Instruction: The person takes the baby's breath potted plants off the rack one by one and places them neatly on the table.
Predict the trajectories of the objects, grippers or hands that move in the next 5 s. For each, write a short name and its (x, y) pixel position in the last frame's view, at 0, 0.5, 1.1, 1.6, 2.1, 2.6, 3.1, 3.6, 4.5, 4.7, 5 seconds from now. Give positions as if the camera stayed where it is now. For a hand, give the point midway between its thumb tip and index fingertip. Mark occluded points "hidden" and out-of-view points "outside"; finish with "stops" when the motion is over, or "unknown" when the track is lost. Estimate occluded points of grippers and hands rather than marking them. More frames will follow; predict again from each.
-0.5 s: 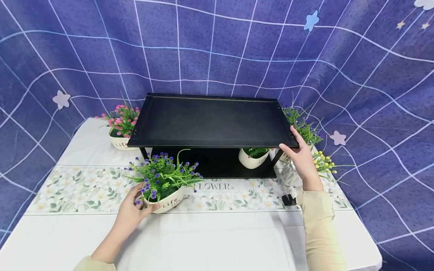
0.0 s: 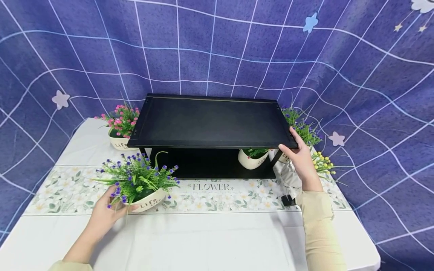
purple-flowered plant in cream pot: (142, 185) (122, 183) (114, 173) (113, 165) (115, 160) (117, 152) (118, 150) stops
left hand: (123, 193) (103, 190) (96, 182) (100, 176) (99, 169) (104, 162) (104, 160) (105, 161) (147, 168) (160, 165) (176, 161)

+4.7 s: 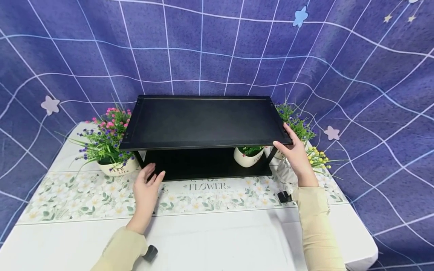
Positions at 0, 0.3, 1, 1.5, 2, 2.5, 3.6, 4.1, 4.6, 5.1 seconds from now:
left hand: (153, 167) (170, 162) (199, 154) (217, 152) (231, 152) (239, 150) (241, 150) (240, 152) (238, 156) (236, 161)

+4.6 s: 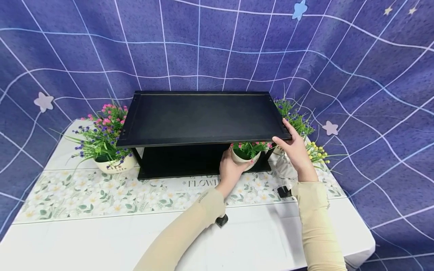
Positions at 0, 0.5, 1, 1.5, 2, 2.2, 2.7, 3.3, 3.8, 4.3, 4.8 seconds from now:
pink-flowered plant in cream pot: (246, 152) (244, 156) (242, 159) (240, 161) (236, 164) (236, 166) (235, 169) (230, 172) (222, 175) (212, 178) (205, 180)
left hand: (237, 153) (235, 157) (232, 160) (229, 164) (225, 168) (224, 170) (223, 175) (218, 179) (208, 182) (199, 185) (189, 188)

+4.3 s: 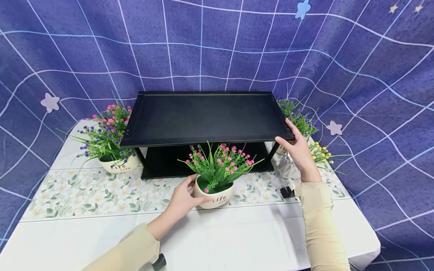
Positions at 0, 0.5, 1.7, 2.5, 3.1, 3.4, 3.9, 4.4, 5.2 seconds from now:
pink-flowered plant in cream pot: (215, 178) (207, 180) (176, 183) (151, 185) (124, 186) (117, 185) (112, 184) (112, 181) (111, 174)
left hand: (201, 185) (192, 187) (159, 192) (131, 194) (102, 194) (96, 194) (90, 194) (94, 187) (95, 184)

